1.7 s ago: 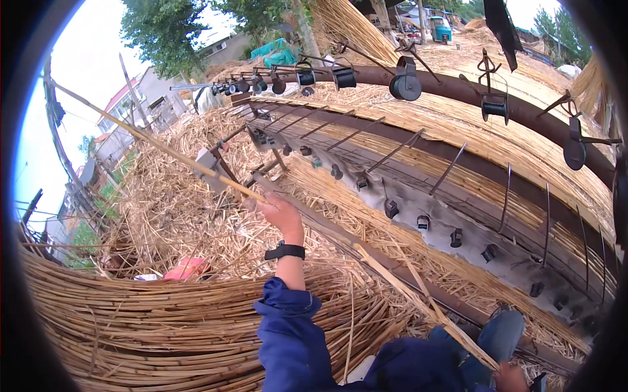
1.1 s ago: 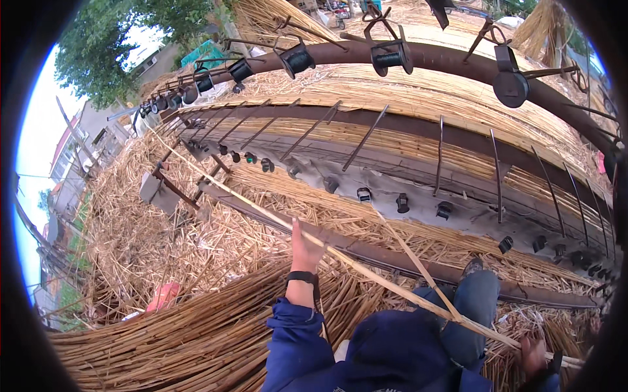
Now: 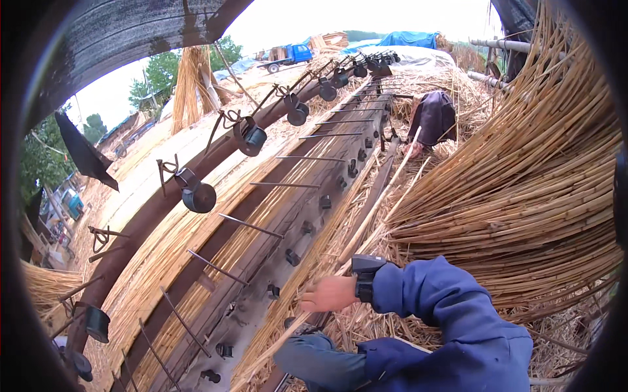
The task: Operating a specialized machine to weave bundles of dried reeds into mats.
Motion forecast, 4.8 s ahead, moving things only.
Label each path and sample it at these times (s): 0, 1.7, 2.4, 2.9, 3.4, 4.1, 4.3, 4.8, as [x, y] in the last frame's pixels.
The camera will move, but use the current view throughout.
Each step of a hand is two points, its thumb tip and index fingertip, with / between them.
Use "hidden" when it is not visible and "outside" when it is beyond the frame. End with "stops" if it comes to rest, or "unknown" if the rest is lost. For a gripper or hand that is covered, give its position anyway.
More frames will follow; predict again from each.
small bunch of long dried reeds: [312, 308] [298, 282] [296, 225] [164, 330] [175, 347] [183, 281] hidden hidden
left hand: outside outside outside [137, 360]/[142, 360] [164, 360]/[166, 362] outside outside outside
right hand: [318, 306]/[312, 301] [300, 311]/[294, 303] [298, 227]/[293, 221] [291, 212]/[280, 206] [190, 336]/[174, 332] [294, 380]/[280, 373] [304, 379]/[292, 372] [302, 372]/[290, 363]

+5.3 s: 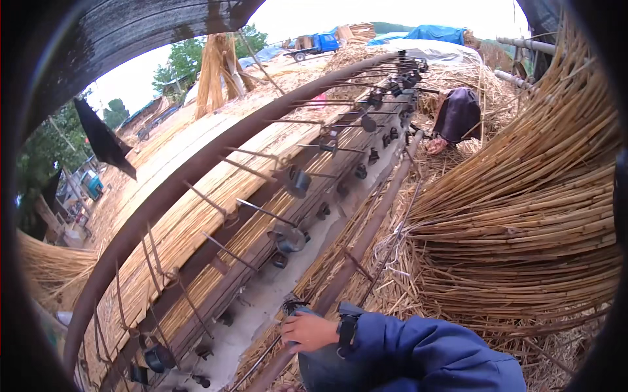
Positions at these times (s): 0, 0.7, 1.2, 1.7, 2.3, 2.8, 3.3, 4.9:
pair of long dried reeds: hidden hidden hidden hidden [243, 355] [277, 366] [159, 385] [303, 183]
left hand: [294, 390]/[295, 388] outside unknown
right hand: [296, 351]/[288, 340] [299, 315]/[297, 311] unknown

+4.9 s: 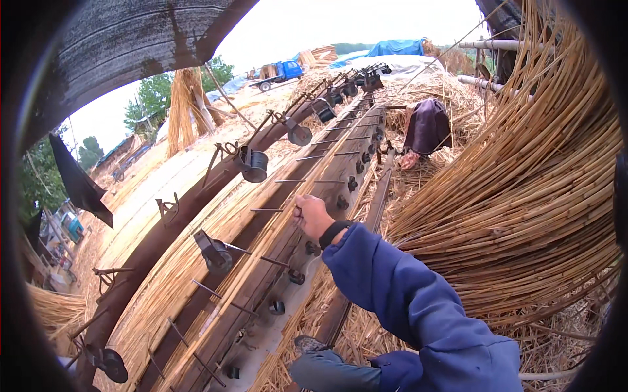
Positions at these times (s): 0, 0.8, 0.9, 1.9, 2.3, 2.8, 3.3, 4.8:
pair of long dried reeds: [280, 223] [195, 296] [195, 296] hidden hidden hidden hidden hidden
long white pole: [535, 376] [535, 376] [535, 376] [535, 376] [535, 376] [496, 374] [494, 357] [419, 333]
left hand: outside outside outside outside [285, 385]/[286, 383] outside [313, 356]/[313, 352] [355, 354]/[347, 347]
right hand: [296, 195]/[292, 198] [398, 348]/[398, 341] [418, 351]/[419, 342] [466, 357]/[470, 355] [480, 303]/[482, 302] [495, 380]/[500, 378] [507, 369]/[513, 363] [494, 311]/[500, 297]

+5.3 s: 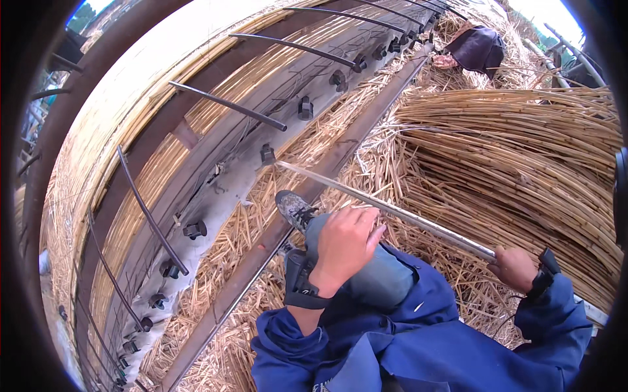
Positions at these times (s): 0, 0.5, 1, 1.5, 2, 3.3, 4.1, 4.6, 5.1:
long white pole: [463, 242] [380, 220] [399, 196] [556, 225] [573, 353] [470, 292] stops
single long dried reed: hidden hidden hidden hidden hidden hidden hidden [277, 316] [335, 251]
left hand: [381, 230]/[376, 214] [316, 248]/[313, 239] [343, 241]/[331, 230] [371, 225]/[353, 221] [381, 218]/[361, 215] unknown
right hand: [494, 271]/[505, 263] [400, 238]/[407, 235] [413, 214]/[418, 211] [579, 223]/[581, 224] unknown

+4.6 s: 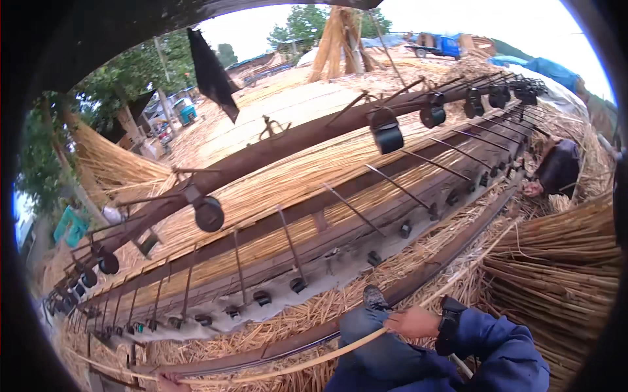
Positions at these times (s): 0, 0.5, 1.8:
single long dried reed: [329, 356] [393, 323] [434, 212]
right hand: [393, 331]/[393, 325] [307, 368]/[308, 359] [452, 207]/[450, 194]

